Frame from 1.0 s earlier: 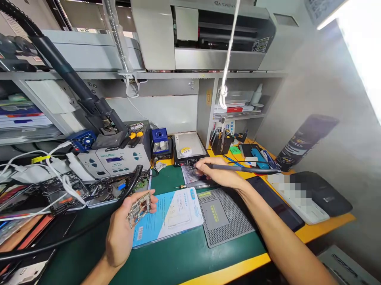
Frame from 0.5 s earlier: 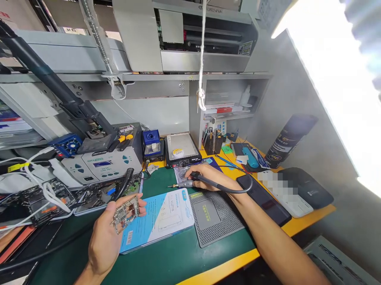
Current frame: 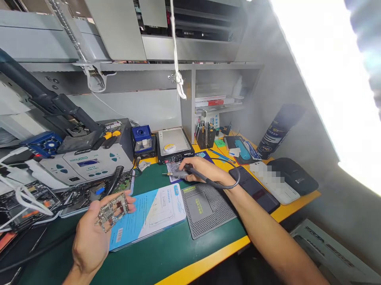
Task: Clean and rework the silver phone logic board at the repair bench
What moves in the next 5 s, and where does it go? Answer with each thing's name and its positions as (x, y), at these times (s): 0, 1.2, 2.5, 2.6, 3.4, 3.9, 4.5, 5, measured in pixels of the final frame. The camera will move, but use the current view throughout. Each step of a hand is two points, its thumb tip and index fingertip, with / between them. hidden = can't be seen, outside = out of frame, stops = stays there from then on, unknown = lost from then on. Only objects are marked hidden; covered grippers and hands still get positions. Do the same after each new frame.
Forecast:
silver phone logic board: (113, 211) (112, 198) (153, 183) (153, 184) (151, 182) stops
soldering iron with black cord: (189, 171) (198, 167) (198, 169) (197, 168) (190, 187) (185, 192) (178, 169) (164, 160)
left hand: (100, 196)/(123, 194) (99, 184)/(125, 181) (144, 169)/(161, 170) (145, 169)/(162, 170) (142, 170)/(159, 168) (141, 170)/(159, 170) (141, 169)/(158, 170) (141, 170)/(153, 172)
right hand: (190, 178)/(181, 172) (192, 196)/(194, 192) (192, 193)/(191, 192) (193, 194)/(193, 192) (197, 199)/(191, 203) (195, 203)/(196, 201) (187, 190)/(187, 190) (159, 183)/(159, 185)

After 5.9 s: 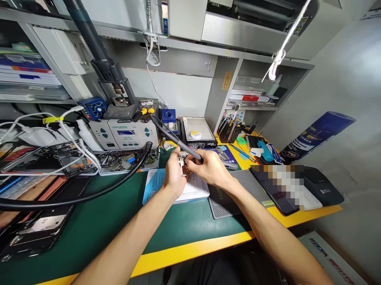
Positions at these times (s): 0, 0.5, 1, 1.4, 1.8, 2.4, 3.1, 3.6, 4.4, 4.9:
silver phone logic board: (182, 162) (183, 164) (186, 163) (186, 165) (188, 165) (185, 164) (184, 166) (181, 165) (183, 162) (169, 156)
soldering iron with black cord: (188, 150) (189, 149) (217, 138) (225, 149) (223, 150) (221, 150) (177, 108) (166, 112) (168, 115) (168, 115)
left hand: (182, 149)/(188, 155) (181, 149)/(188, 153) (180, 148)/(193, 155) (180, 148)/(195, 154) (182, 150)/(196, 153) (179, 149)/(194, 152) (177, 150)/(192, 154) (178, 149)/(189, 154) (178, 150)/(191, 153) (162, 143)/(176, 144)
right hand: (191, 163)/(189, 166) (191, 162)/(189, 166) (207, 137)/(200, 149) (218, 143)/(208, 153) (215, 145)/(207, 154) (215, 155)/(227, 163) (166, 105)/(169, 105) (160, 110)/(162, 107) (235, 113)/(234, 113) (235, 120)/(236, 119)

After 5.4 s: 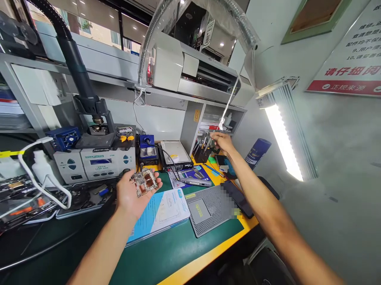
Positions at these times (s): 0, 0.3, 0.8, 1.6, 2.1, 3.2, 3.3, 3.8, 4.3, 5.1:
silver phone logic board: (145, 182) (149, 184) (165, 191) stops
long metal tweezers: (210, 142) (214, 159) (212, 170) (193, 175) (192, 176) (191, 178) (191, 178) (193, 179) (193, 181) (193, 183)
left hand: (138, 171)/(151, 170) (144, 172)/(155, 172) (161, 176)/(174, 180) stops
right hand: (212, 133)/(212, 133) (219, 149)/(220, 155) (197, 176)/(199, 186) (184, 184)/(182, 177) (182, 186)/(179, 179) (181, 187)/(179, 180) (181, 188)/(179, 180) (181, 188)/(179, 181) (180, 191)/(178, 185) (180, 193)/(176, 187)

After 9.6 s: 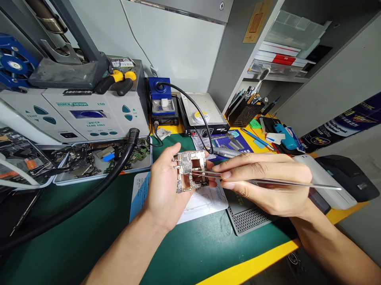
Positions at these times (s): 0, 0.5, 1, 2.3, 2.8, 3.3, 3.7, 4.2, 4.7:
long metal tweezers: (267, 180) (266, 180) (266, 181) (267, 178) (260, 171) (247, 156) (257, 169) (259, 175) (261, 179)
right hand: (227, 185)/(221, 183) (229, 185)/(220, 184) (227, 184)/(219, 184) (227, 185)/(221, 182) (223, 183)/(220, 175) (226, 164)/(225, 157) (224, 177)/(222, 170) (222, 182)/(218, 176) (224, 186)/(217, 181)

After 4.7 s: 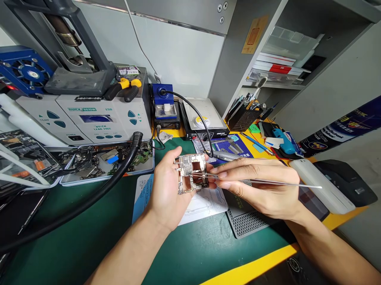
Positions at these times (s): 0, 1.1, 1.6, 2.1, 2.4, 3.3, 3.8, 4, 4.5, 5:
long metal tweezers: (257, 181) (264, 178) stops
left hand: (183, 148)/(202, 152) (188, 149)/(211, 154) (188, 149)/(209, 154) (188, 149)/(211, 154) (183, 148)/(210, 153) (188, 148)/(212, 153) stops
right hand: (224, 187)/(217, 183) (228, 180)/(223, 176) (227, 181)/(223, 179) (227, 180)/(223, 179) stops

